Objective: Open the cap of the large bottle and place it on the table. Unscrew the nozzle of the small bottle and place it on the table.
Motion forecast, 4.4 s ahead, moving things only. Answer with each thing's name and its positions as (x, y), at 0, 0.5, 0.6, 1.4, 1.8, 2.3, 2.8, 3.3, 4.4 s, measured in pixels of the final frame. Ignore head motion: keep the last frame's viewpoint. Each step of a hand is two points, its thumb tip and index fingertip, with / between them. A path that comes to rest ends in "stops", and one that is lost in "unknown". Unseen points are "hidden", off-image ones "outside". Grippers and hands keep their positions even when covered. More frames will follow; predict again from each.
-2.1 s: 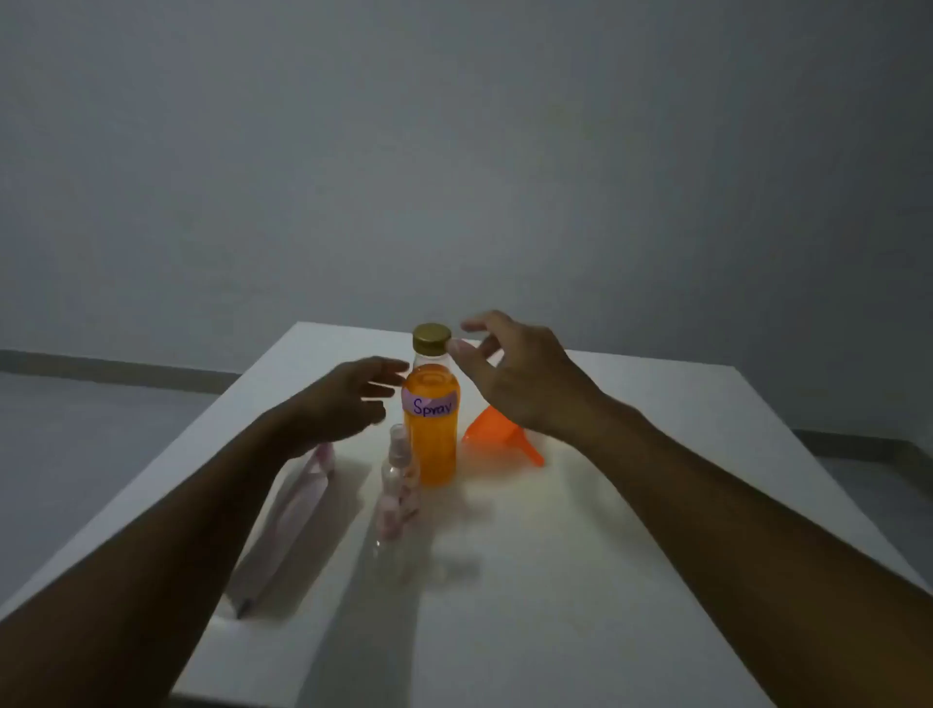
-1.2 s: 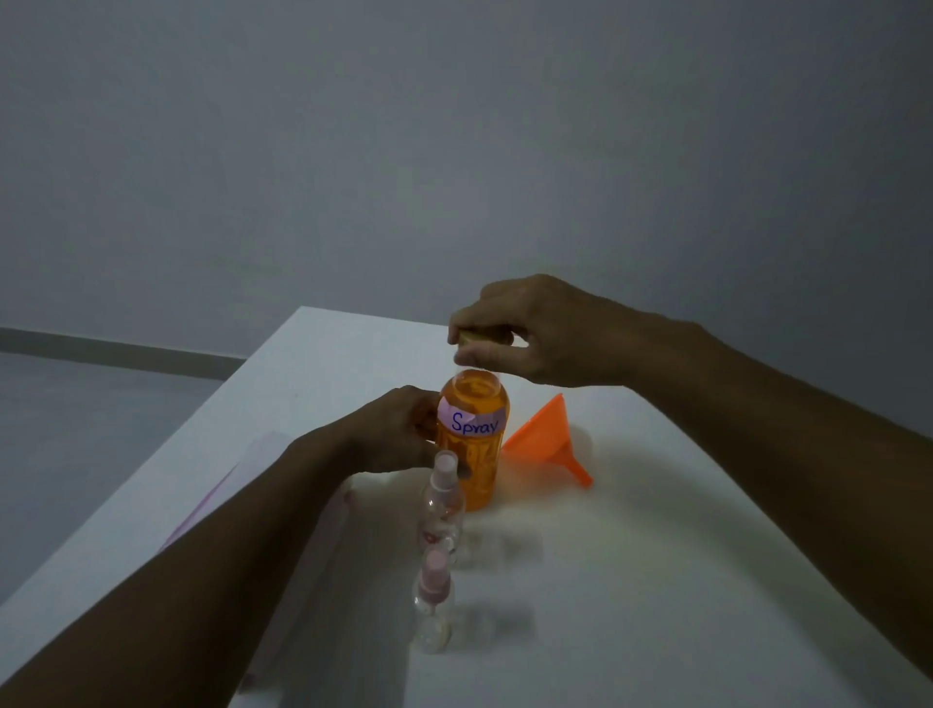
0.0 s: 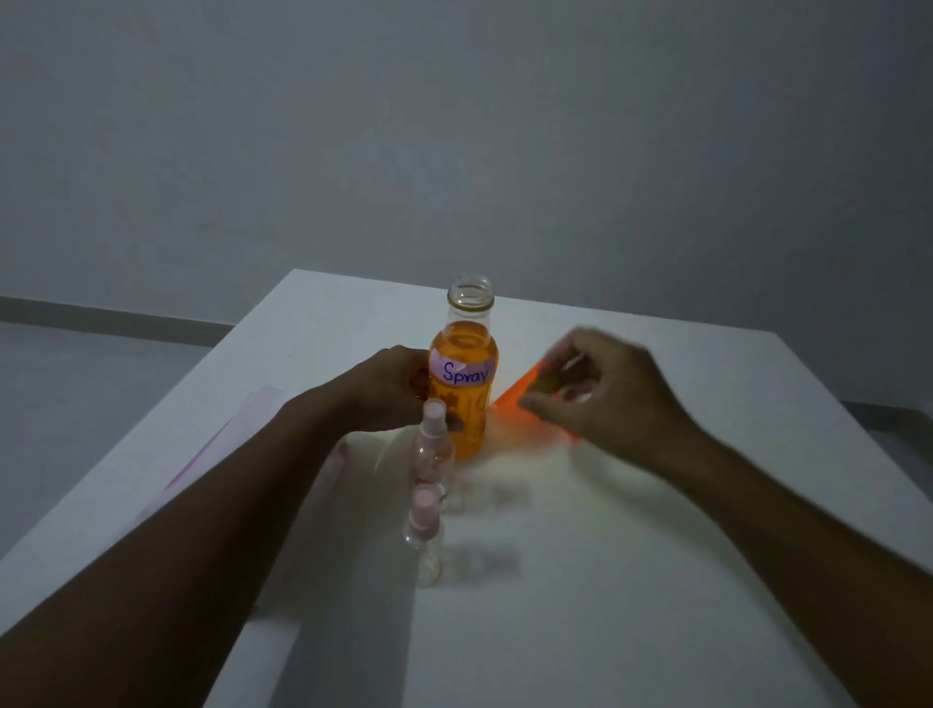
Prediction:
gold bottle cap: (548, 384) (528, 463) stops
small red-patterned bottle: (432, 463) (432, 463) (432, 463) (672, 524) (690, 542) (701, 543) (694, 549) (699, 541) (907, 562)
pale pink spray nozzle: (433, 419) (433, 419) (433, 419) (791, 555) (786, 554) (795, 552) (785, 562) (814, 554) outside
left hand: (465, 421)/(468, 389) (388, 467)/(418, 414) (417, 479)/(431, 420) (718, 578)/(695, 487) (731, 560)/(692, 522) (739, 576)/(703, 519) (727, 582)/(695, 524) (730, 576)/(695, 520) outside/(898, 534)
right hand: (524, 412)/(545, 392) (517, 486)/(536, 440) (531, 493)/(549, 446) (766, 542)/(740, 508) (733, 556)/(724, 531) (751, 534)/(732, 511) (750, 549)/(738, 508) (768, 550)/(759, 522) outside

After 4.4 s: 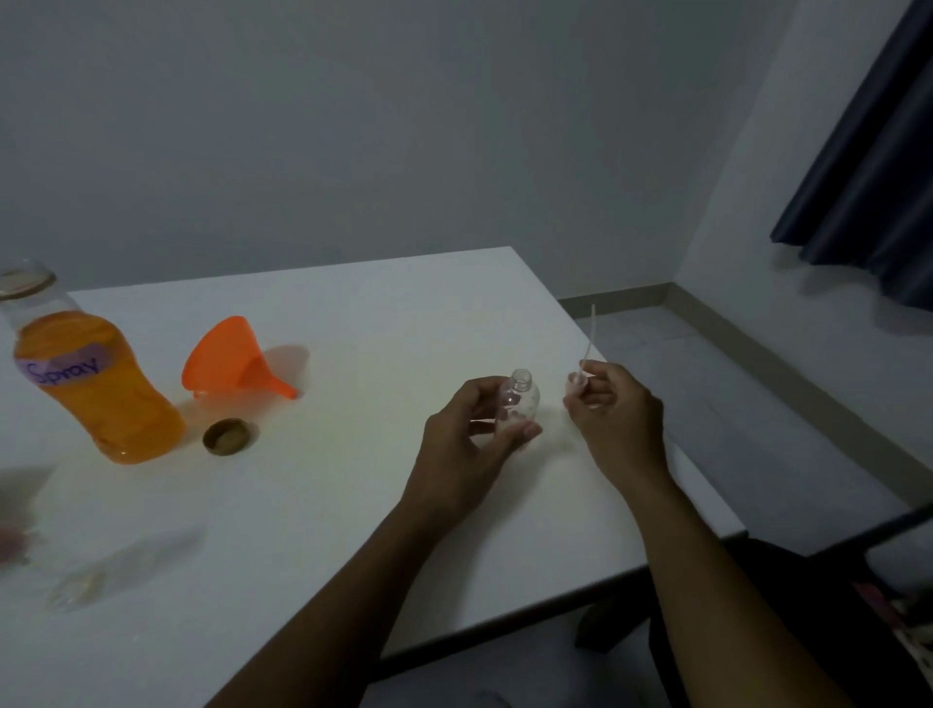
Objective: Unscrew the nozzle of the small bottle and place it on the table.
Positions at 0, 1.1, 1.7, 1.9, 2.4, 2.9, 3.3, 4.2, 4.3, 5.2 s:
small plain clear bottle: (58, 580) (58, 580) (226, 492) (278, 479) (284, 477) (288, 489) (300, 487) (266, 474) (281, 470) (352, 473)
pink spray nozzle: (10, 546) (10, 546) (268, 459) (321, 465) (326, 454) (328, 470) (344, 461) (433, 390) (422, 384) (412, 416)
left hand: (535, 425)/(514, 386) (75, 587)/outside (252, 506)/(242, 462) (289, 507)/(285, 441) (265, 486)/(287, 463) (276, 496)/(299, 466) (285, 494)/(306, 468) (282, 503)/(294, 471) (301, 502)/(308, 458) (374, 502)/(355, 450)
right hand: (573, 383)/(582, 363) (356, 542)/(351, 478) (303, 470)/(313, 429) (292, 478)/(301, 449) (306, 468)/(322, 393) (313, 445)/(320, 437) (351, 483)/(319, 448) (426, 408)/(422, 371) (419, 396)/(418, 374) (408, 433)/(419, 403)

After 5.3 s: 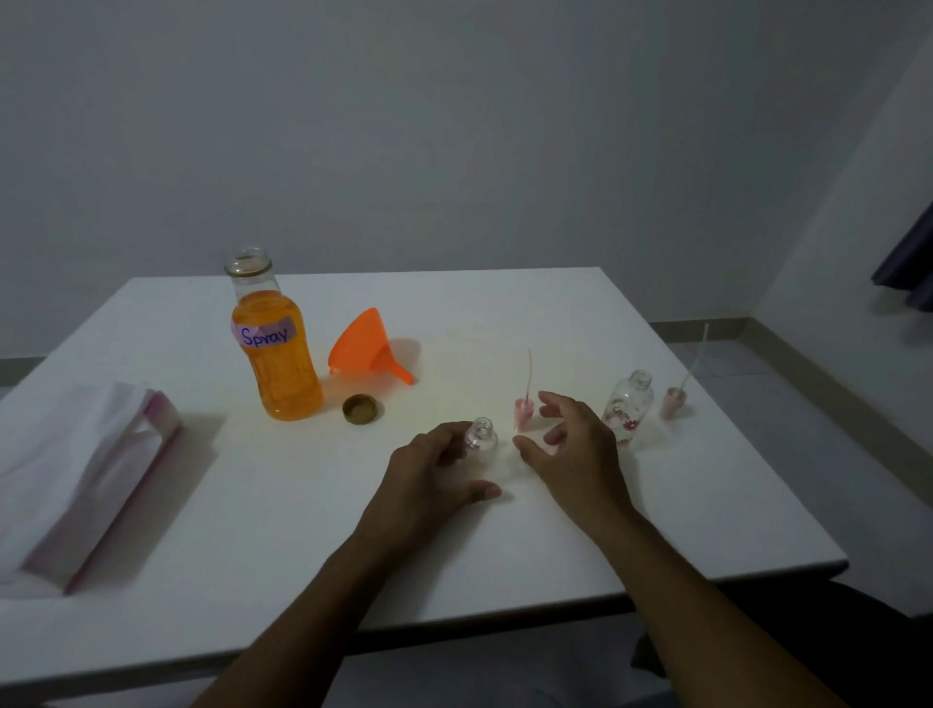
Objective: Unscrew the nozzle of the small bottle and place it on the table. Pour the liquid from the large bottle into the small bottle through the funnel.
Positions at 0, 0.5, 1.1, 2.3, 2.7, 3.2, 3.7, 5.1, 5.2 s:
large bottle labeled Spray: (271, 339) (271, 339) (269, 338) (295, 367) (326, 374) (334, 379) (342, 365) (356, 355) (356, 356)
orange funnel: (364, 347) (364, 347) (354, 346) (491, 325) (497, 349) (489, 379) stops
left hand: (500, 485)/(481, 427) (344, 453)/(341, 426) (294, 357)/(238, 326) (324, 385)/(296, 337) (356, 391)/(324, 342) (367, 400)/(329, 342) (366, 412)/(350, 330) (347, 404)/(359, 305) (346, 404)/(358, 305)
right hand: (521, 437)/(539, 394) (513, 477)/(509, 445) (340, 373)/(379, 315) (469, 351)/(534, 284) (487, 381)/(534, 304) (475, 426)/(518, 330) stops

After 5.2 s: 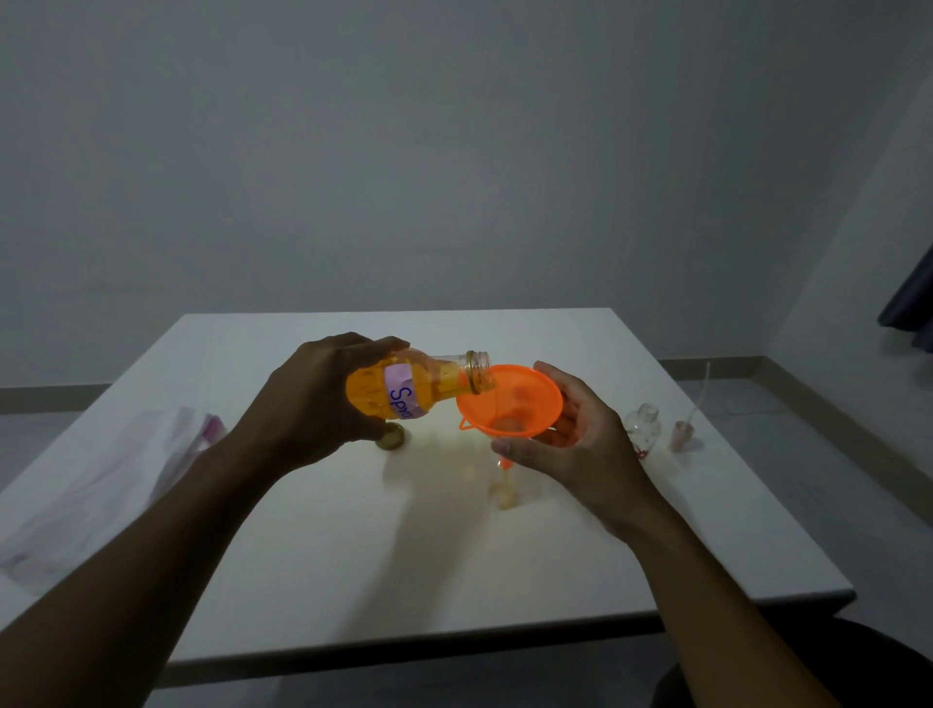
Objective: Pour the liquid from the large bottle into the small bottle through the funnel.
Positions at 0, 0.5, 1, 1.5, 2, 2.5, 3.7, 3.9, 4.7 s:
large bottle labeled Spray: (397, 387) (395, 387) (395, 384) (397, 382) (395, 380) (398, 384) (389, 392) (391, 386) (523, 341)
orange funnel: (510, 406) (508, 406) (508, 405) (509, 404) (508, 404) (510, 402) (517, 384) (522, 382) (702, 341)
left hand: (386, 430)/(398, 343) (383, 430)/(400, 343) (381, 430)/(401, 339) (378, 427)/(403, 337) (379, 424)/(400, 334) (390, 425)/(403, 343) (410, 434)/(396, 361) (407, 428)/(395, 357) (536, 378)/(514, 306)
right hand: (499, 450)/(533, 367) (495, 449)/(530, 367) (497, 445)/(530, 365) (496, 444)/(532, 365) (499, 442)/(532, 364) (501, 437)/(536, 360) (509, 414)/(547, 344) (519, 405)/(555, 341) (692, 359)/(713, 325)

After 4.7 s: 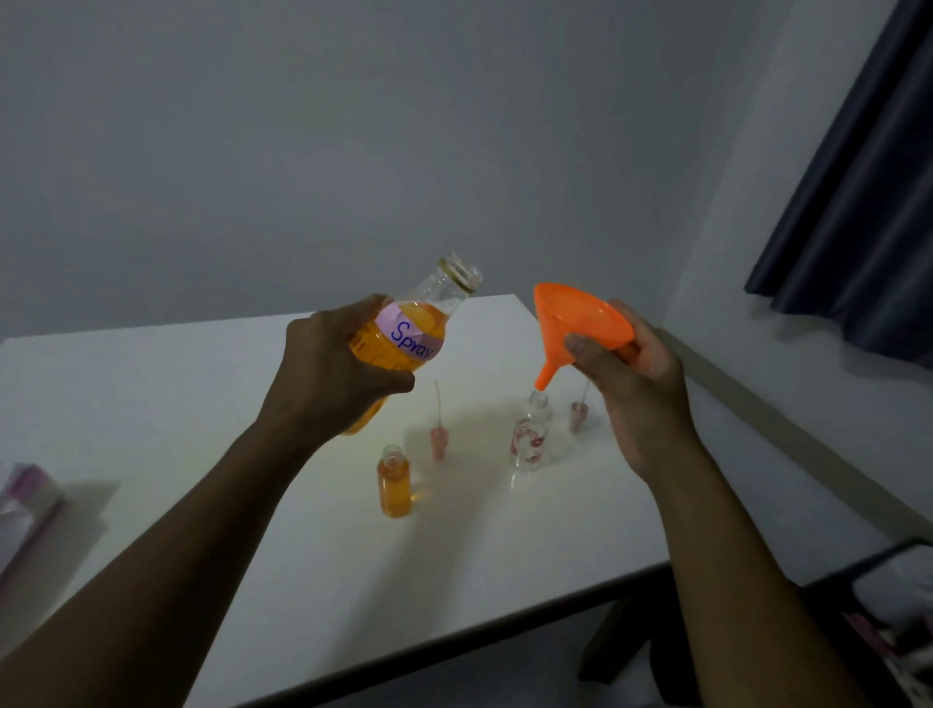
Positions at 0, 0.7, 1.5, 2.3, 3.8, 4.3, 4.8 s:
large bottle labeled Spray: (401, 339) (440, 321) stops
orange funnel: (577, 324) (553, 350) stops
left hand: (418, 378)/(390, 302) (429, 366)/(440, 279) (427, 362)/(446, 278) stops
right hand: (567, 344)/(589, 306) (540, 372)/(579, 318) (538, 371)/(579, 317) (542, 372)/(575, 319) stops

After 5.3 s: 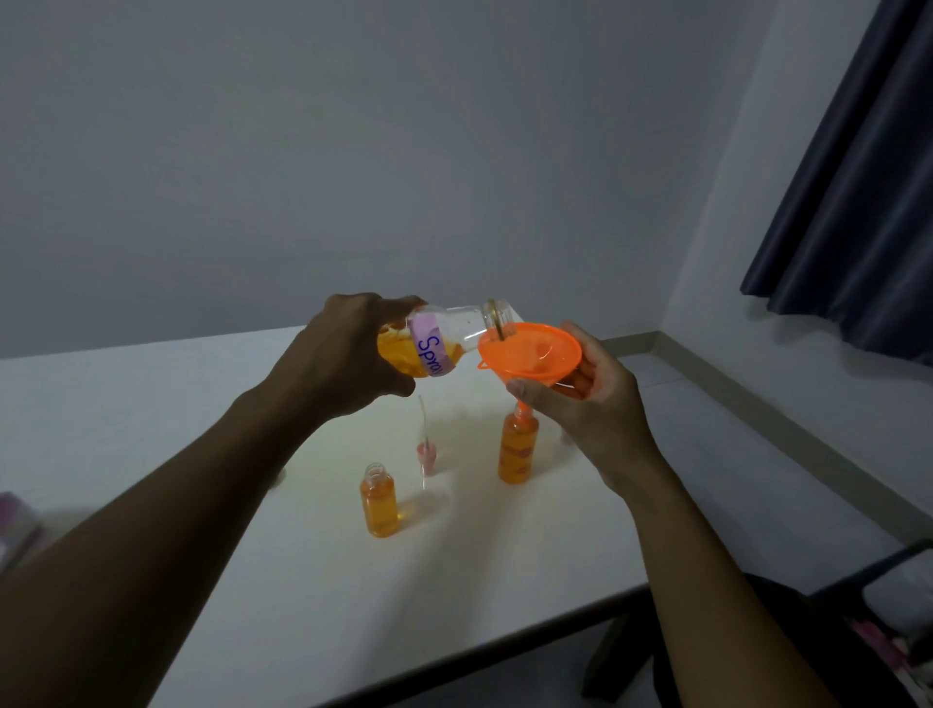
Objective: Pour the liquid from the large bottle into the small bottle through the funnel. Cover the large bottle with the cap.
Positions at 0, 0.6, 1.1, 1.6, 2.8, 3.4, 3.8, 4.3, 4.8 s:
large bottle labeled Spray: (420, 343) (403, 349) (331, 357) (84, 411) (126, 425) (138, 425) (144, 428) stops
gold bottle cap: (277, 477) (277, 477) (277, 477) (277, 477) (268, 474) (139, 311) (126, 342) (124, 340) (134, 338)
orange funnel: (529, 358) (530, 355) (540, 304) (249, 354) (227, 411) stops
left hand: (411, 387)/(423, 308) (403, 391)/(402, 310) (340, 394)/(317, 329) (127, 416)/(50, 376) (158, 448)/(117, 414) (159, 461)/(136, 434) (156, 463)/(144, 437) stops
right hand: (520, 382)/(565, 319) (514, 374)/(563, 318) (517, 321)/(580, 273) (207, 361)/(280, 306) (214, 480)/(238, 437) (52, 315)/(102, 296) (111, 350)/(51, 324) (80, 353)/(84, 338) (90, 368)/(66, 338)

